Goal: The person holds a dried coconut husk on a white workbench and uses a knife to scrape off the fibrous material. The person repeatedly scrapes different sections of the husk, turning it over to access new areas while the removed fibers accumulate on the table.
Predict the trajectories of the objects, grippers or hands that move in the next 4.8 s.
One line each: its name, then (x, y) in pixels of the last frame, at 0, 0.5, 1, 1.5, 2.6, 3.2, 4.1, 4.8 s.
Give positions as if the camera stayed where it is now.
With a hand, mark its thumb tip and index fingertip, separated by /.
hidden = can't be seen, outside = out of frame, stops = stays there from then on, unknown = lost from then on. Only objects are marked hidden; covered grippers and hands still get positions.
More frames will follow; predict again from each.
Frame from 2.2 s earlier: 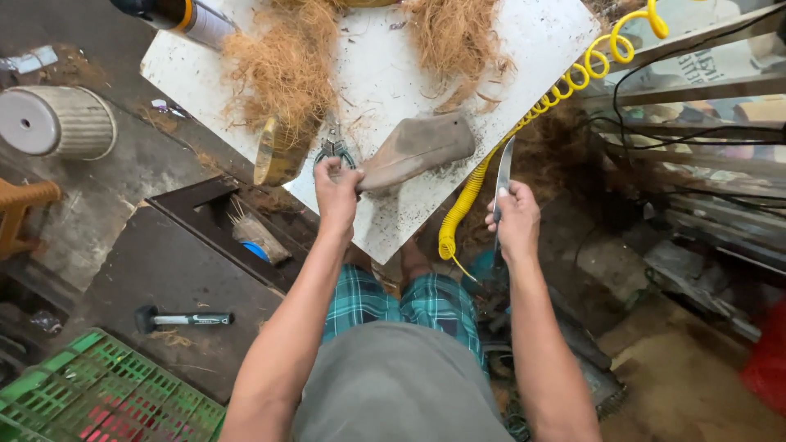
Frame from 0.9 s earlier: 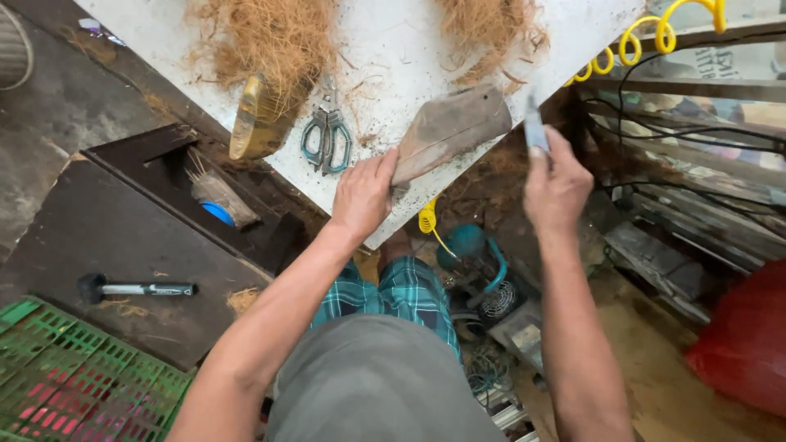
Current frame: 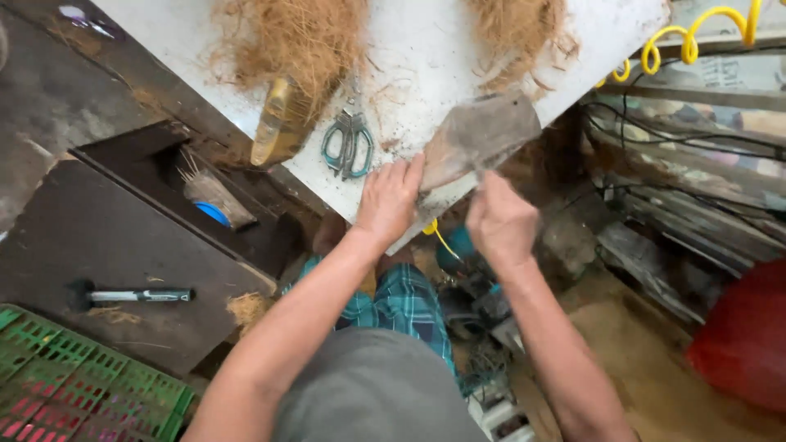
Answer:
steel knife: (479, 171) (482, 173) (502, 162) (523, 149) hidden hidden hidden (567, 168)
right hand: (481, 188)/(477, 186) (480, 191)/(475, 193) (524, 172)/(522, 177) (522, 170)/(525, 181) (510, 186)/(512, 188) (486, 194)/(487, 199) (471, 193)/(471, 194) (565, 183)/(555, 180)

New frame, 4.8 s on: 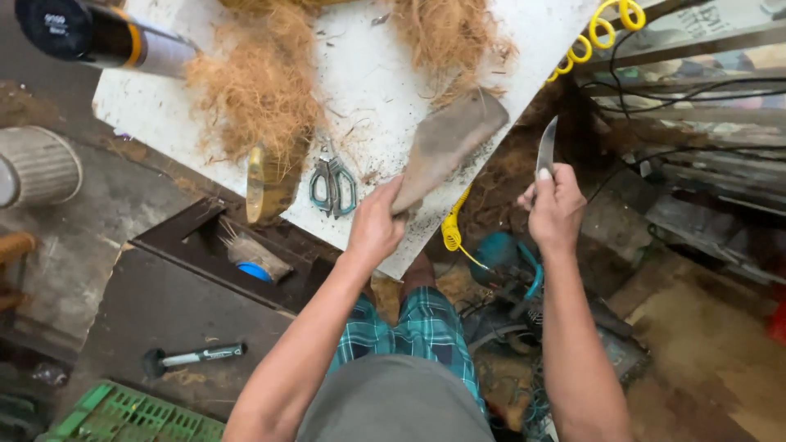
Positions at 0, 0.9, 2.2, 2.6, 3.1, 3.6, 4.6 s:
gray-brown foot-shaped shoe last: (443, 147) (450, 168) (452, 167) (449, 171) (451, 167) (453, 169) (459, 166)
steel knife: (544, 160) (479, 177) hidden (503, 153) (510, 146) (496, 160) (470, 188)
left hand: (407, 213)/(407, 180) (398, 232)/(409, 180) (391, 226)/(405, 180) (388, 225)/(403, 181) (391, 234)/(407, 183) (392, 230)/(409, 183) (394, 222)/(412, 178)
right hand: (546, 175)/(536, 174) (490, 184)/(497, 199) (506, 169)/(515, 188) (516, 161)/(522, 173) (521, 153)/(526, 171) (501, 177)/(508, 189) (483, 203)/(489, 213)

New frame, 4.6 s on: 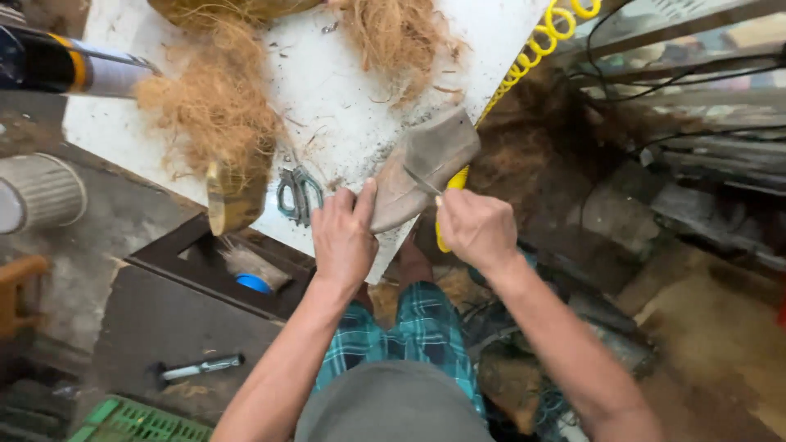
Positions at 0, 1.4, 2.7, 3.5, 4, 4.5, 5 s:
gray-brown foot-shaped shoe last: (419, 168) (399, 159) (396, 142) (398, 142) (400, 136) (398, 141) (395, 134)
steel knife: (431, 189) (486, 130) (433, 139) (421, 144) (410, 149) (416, 139) (407, 141)
left hand: (358, 227)/(371, 183) (331, 196)/(355, 166) (356, 116)/(323, 93) (359, 114)/(331, 90) (358, 109)/(335, 86) (357, 111)/(335, 89) (362, 116)/(338, 87)
right hand: (445, 204)/(452, 213) (496, 141)/(488, 140) (449, 164)/(441, 150) (436, 162)/(426, 151) (427, 164)/(416, 152) (434, 150)/(426, 147) (424, 154)/(422, 154)

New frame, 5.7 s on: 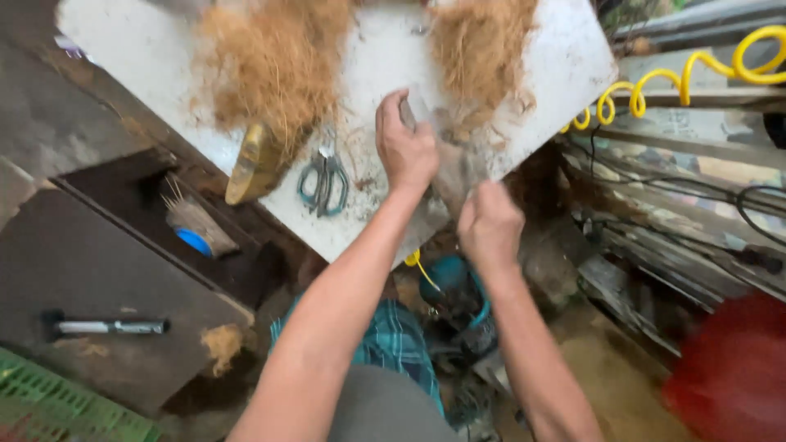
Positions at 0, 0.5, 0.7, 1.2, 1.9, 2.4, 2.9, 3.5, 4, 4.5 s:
steel knife: (470, 180) (461, 186) (479, 182) (496, 191) (474, 188) (510, 168) (508, 162) (473, 192) (477, 197) (471, 186)
right hand: (474, 197)/(475, 206) (471, 201)/(466, 196) (488, 197)/(487, 198) (501, 207)/(497, 209) (480, 209)/(479, 205) (515, 187)/(513, 183) (513, 183)/(515, 181) (482, 211)/(483, 212) (483, 214)/(482, 220) (475, 202)/(479, 202)

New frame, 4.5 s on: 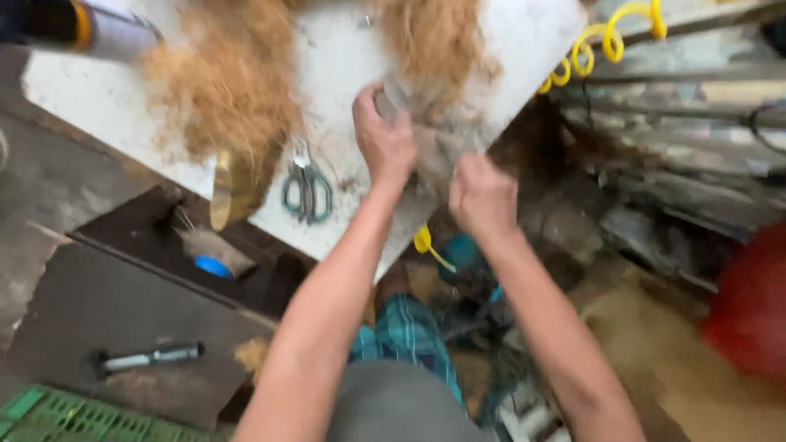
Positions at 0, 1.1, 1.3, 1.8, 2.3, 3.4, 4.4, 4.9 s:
gray-brown foot-shaped shoe last: (429, 147) (434, 152) (432, 150) (432, 149) (436, 151) (429, 172) (424, 220) (389, 213)
steel knife: (452, 163) (481, 182) (470, 177) (471, 179) (484, 183) (513, 160) (479, 196) (439, 187)
left hand: (399, 118)/(379, 85) (396, 122)/(378, 89) (398, 118)/(378, 90) (399, 119)/(378, 85) (398, 118)/(379, 85) (387, 199)/(405, 142) (388, 271)/(376, 211) (363, 260)/(339, 212)
right hand: (459, 179)/(463, 179) (489, 195)/(489, 187) (479, 194)/(481, 193) (484, 197)/(479, 195) (494, 200)/(492, 197) (516, 166)/(514, 163) (486, 203)/(476, 189) (444, 197)/(444, 194)

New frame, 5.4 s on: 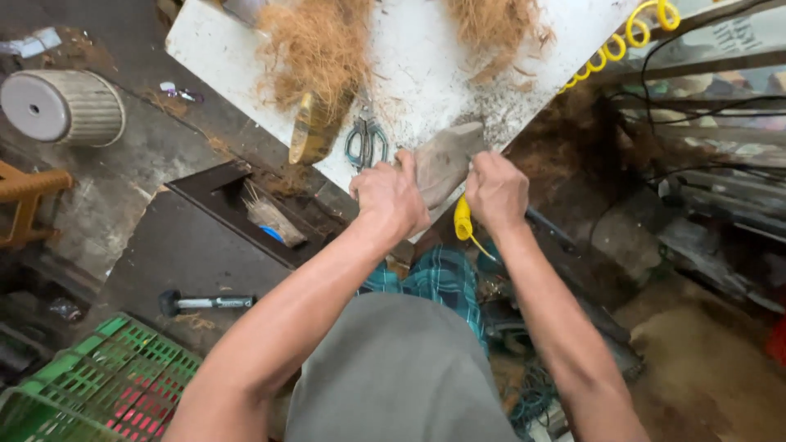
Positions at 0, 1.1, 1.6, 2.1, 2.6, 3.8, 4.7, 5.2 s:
gray-brown foot-shaped shoe last: (440, 166) (445, 166) (445, 169) (442, 168) (446, 169) (455, 166) stops
steel knife: (470, 162) (484, 162) hidden hidden hidden (492, 162) (479, 169) (483, 165)
left hand: (413, 196)/(397, 156) (421, 206)/(402, 160) (421, 209)/(401, 163) (413, 203)/(395, 162) (422, 214)/(399, 164) (421, 208)/(403, 161) stops
right hand: (475, 172)/(476, 174) (485, 170)/(489, 172) (476, 173)/(480, 179) (465, 172)/(468, 181) (482, 167)/(482, 172) (495, 169)/(497, 169) (484, 176)/(484, 177) (487, 172)/(489, 174)

